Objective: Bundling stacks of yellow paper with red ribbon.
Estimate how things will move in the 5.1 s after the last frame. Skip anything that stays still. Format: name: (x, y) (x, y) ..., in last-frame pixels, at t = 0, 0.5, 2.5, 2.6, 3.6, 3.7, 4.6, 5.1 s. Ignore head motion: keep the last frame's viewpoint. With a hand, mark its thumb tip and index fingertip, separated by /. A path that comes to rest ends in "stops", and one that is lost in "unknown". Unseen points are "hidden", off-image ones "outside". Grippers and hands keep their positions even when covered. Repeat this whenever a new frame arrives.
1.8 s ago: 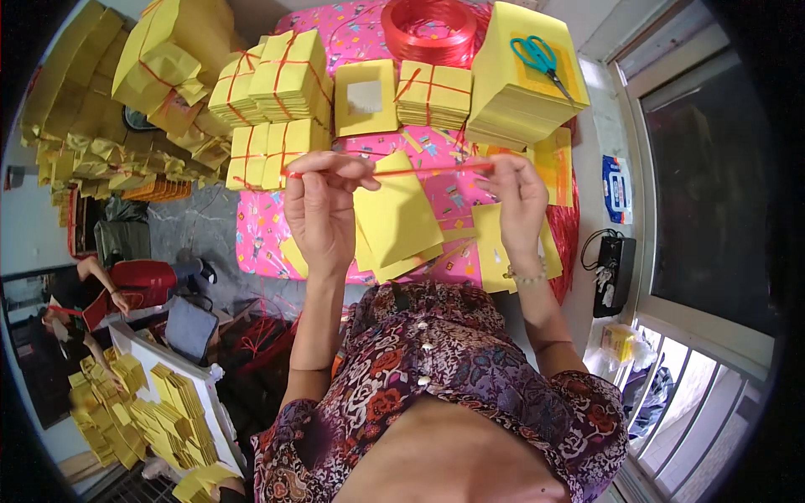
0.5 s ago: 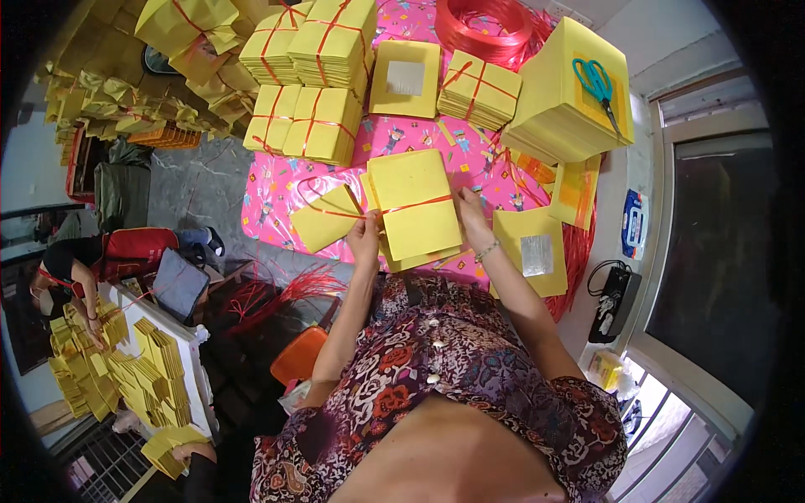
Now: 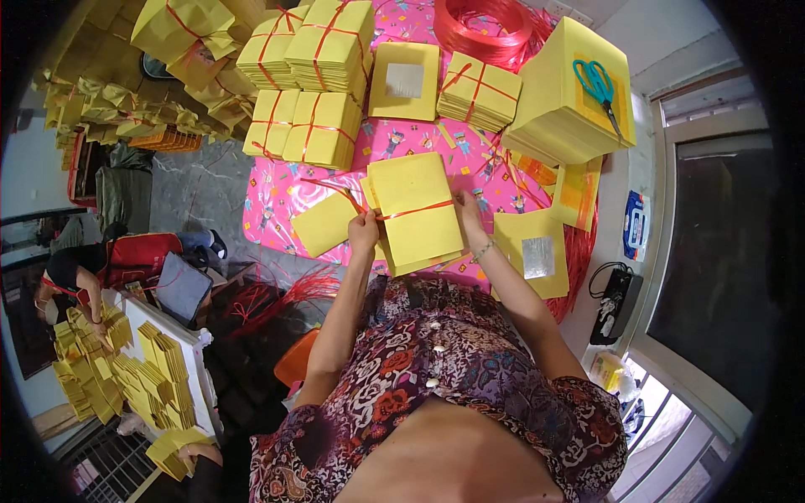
red ribbon strand: (418, 209) (430, 203) (404, 201) (404, 214) (421, 194) stops
left hand: (370, 210)/(382, 214) (386, 211)/(397, 206) (403, 206)/(404, 195) (407, 212)/(407, 194) (412, 200)/(414, 196) (410, 198)/(412, 196) (404, 208)/(406, 204) (405, 221)/(407, 214)
right hand: (445, 192)/(445, 196) (469, 188)/(446, 193) (419, 202)/(414, 195) (409, 222)/(404, 212) (430, 203)/(433, 188) (431, 203)/(435, 188) (430, 187)/(441, 190) (436, 182)/(446, 186)

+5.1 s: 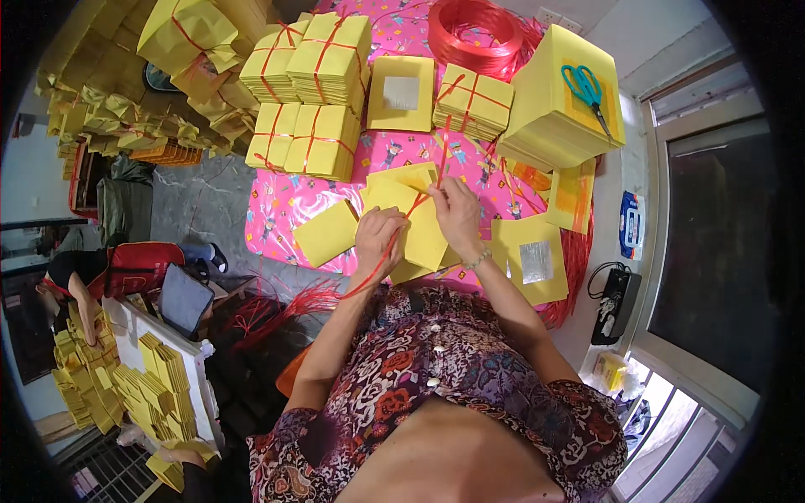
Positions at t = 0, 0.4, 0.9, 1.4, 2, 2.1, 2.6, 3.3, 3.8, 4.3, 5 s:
red ribbon strand: (418, 201) (410, 218) (408, 219) (406, 219) (404, 222) (400, 233) (408, 201) (404, 221) (409, 217) (425, 213) (431, 208)
stack of yellow paper: (410, 224) (410, 223) (409, 223) (404, 223) (403, 223) (404, 228) (408, 202) (404, 222) stops
left hand: (403, 228)/(405, 221) (400, 226)/(402, 220) (393, 216)/(396, 216) (337, 193)/(346, 190) (356, 197)/(359, 202) (356, 197)/(361, 201) (336, 192)/(345, 192) (339, 210)/(347, 208) (396, 223)/(402, 214) (431, 220)/(431, 210) (428, 208)/(434, 217)
right hand: (432, 190)/(442, 193) (466, 240)/(465, 245) (451, 240)/(447, 244) (450, 234)/(449, 234) (454, 229)/(450, 231) (463, 221)/(457, 221) (465, 196)/(460, 195) (463, 224)/(459, 215) (436, 224)/(434, 217) (437, 215)/(434, 199) (450, 212)/(447, 204)

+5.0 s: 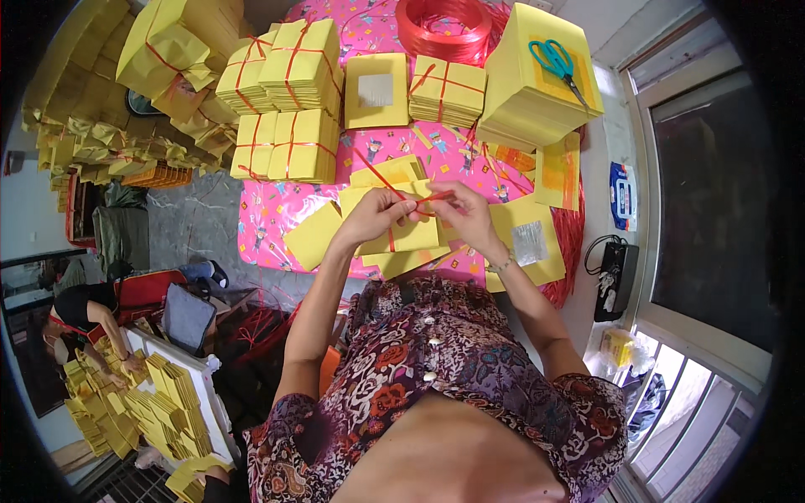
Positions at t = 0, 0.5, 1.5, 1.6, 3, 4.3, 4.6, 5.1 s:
left hand: (412, 201)/(420, 210) (413, 207)/(424, 216) (406, 212)/(412, 200) (405, 212)/(411, 200) (408, 212)/(409, 193) (415, 205)/(417, 207) (427, 214)/(420, 213) (418, 214)/(419, 212)
right hand: (435, 202)/(431, 195) (433, 211)/(436, 201) (427, 205)/(431, 201) (429, 204)/(435, 200) (441, 210)/(447, 214) (432, 222)/(438, 217) (427, 206)/(435, 201) (430, 224)/(437, 223)

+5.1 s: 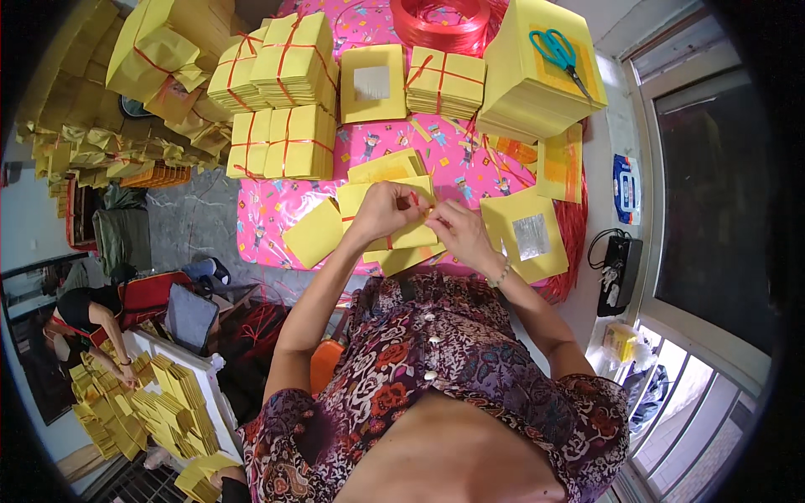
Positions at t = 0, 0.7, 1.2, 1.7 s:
left hand: (418, 210)/(419, 208) (416, 206)/(423, 199) (406, 212)/(401, 207) (396, 214)/(393, 205)
right hand: (431, 221)/(438, 219) (431, 200)/(422, 192) (442, 204)/(446, 198) (443, 195)/(447, 191)

